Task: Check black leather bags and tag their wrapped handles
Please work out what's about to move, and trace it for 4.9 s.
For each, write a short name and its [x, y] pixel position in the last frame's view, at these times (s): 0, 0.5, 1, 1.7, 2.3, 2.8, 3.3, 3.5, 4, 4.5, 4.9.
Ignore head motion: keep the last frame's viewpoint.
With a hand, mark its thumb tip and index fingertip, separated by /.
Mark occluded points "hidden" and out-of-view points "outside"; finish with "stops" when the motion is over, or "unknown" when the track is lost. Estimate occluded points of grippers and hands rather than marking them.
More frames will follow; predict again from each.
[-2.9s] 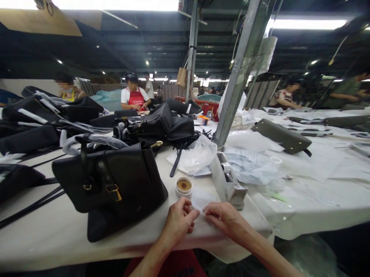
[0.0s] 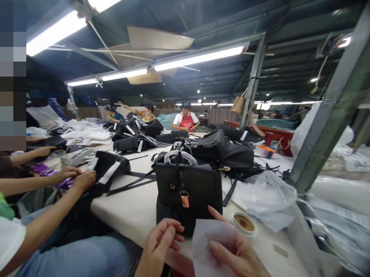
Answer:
small white tissue sheet: [212, 246] [202, 231] [193, 216] [173, 195] [173, 193] [172, 194] [172, 193] [173, 193] [172, 191] [174, 191] [175, 194]
left hand: [175, 228]/[184, 234] [176, 201]/[176, 199] [173, 182]/[174, 188] [166, 188]/[166, 185] [170, 188]/[168, 194] [169, 189]/[169, 189] [170, 186]/[168, 182] [170, 186]/[168, 187] [164, 186]/[171, 185] [167, 190]/[168, 188] [170, 196]/[174, 191]

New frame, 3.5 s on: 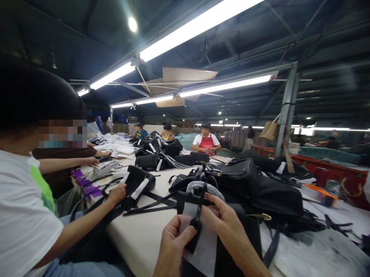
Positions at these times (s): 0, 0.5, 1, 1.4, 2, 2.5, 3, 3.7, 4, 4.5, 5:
small white tissue sheet: [199, 235] [198, 232] [200, 232] [202, 237] [222, 244] [234, 234] [227, 234] [224, 234] [216, 247] [200, 244] [197, 240]
left hand: [196, 226]/[192, 224] [189, 223]/[195, 222] [192, 230]/[193, 226] [196, 238]/[199, 232] [221, 225]/[220, 230] [227, 224]/[225, 230] [227, 225]/[224, 220] [226, 223]/[224, 228] [219, 222]/[213, 230] [208, 217]/[203, 230] [203, 222]/[196, 230]
right hand: [201, 207]/[199, 195] [196, 208]/[196, 194] [199, 207]/[199, 193] [200, 210]/[198, 193] [219, 214]/[214, 197] [228, 249]/[234, 244] [243, 261]/[232, 246] [234, 267]/[219, 244] outside [201, 215]/[201, 224] [201, 209]/[201, 222]

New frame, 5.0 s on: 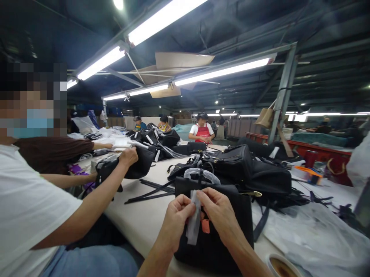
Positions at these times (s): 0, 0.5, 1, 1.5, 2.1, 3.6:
small white tissue sheet: [194, 218] [193, 203] [194, 200] [194, 217] [195, 217] [193, 211]
left hand: [199, 202]/[193, 209] [193, 198]/[192, 208] [194, 201]/[198, 202] [200, 196]/[197, 203] [198, 197]/[196, 203] [197, 194]/[197, 196]

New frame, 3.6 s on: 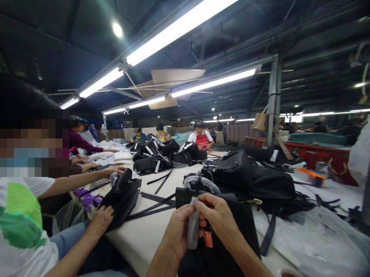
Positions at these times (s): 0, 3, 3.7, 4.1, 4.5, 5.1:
small white tissue sheet: [194, 225] [205, 219] [197, 209] [195, 211] [196, 229] [196, 233]
left hand: [197, 206]/[198, 208] [201, 202]/[203, 207] [198, 209]/[204, 215] [198, 216]/[198, 206] [196, 210]/[195, 214] [196, 213]/[188, 215]

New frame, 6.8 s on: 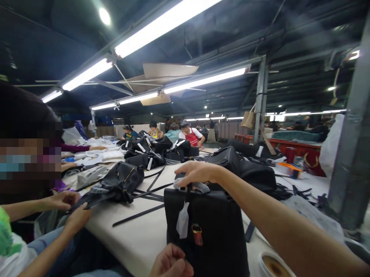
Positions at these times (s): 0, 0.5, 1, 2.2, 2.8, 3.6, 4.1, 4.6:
black leather bag with hanging charm and orange-covered clasp: [205, 231] [166, 217] [179, 224] [147, 160] stops
black leather bag with gold side zipper: [221, 160] hidden hidden [211, 164] [212, 164] [199, 156] [156, 177] [159, 180]
black leather bag with gold clasp: [256, 175] [256, 175] [256, 175] [256, 175] [256, 175] [256, 175] [256, 175] [243, 178]
right hand: [177, 184]/[174, 176] [194, 137]/[183, 142] [203, 158]/[186, 163] [217, 161]/[215, 172] [218, 170]/[216, 171] [216, 144]/[210, 147] [167, 194]/[168, 194] [213, 188]/[211, 187]

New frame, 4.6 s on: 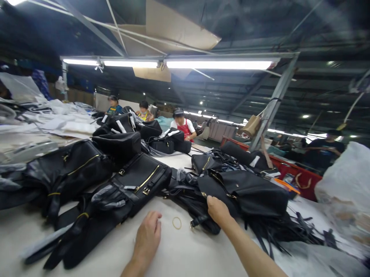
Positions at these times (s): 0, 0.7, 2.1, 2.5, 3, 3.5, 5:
black leather bag with gold clasp: [246, 194] [271, 207] hidden hidden hidden hidden hidden
left hand: [156, 222]/[163, 220] [162, 232]/[166, 235] outside/[212, 249] outside/[139, 238] unknown
right hand: [212, 205]/[207, 203] [281, 178]/[279, 172] unknown

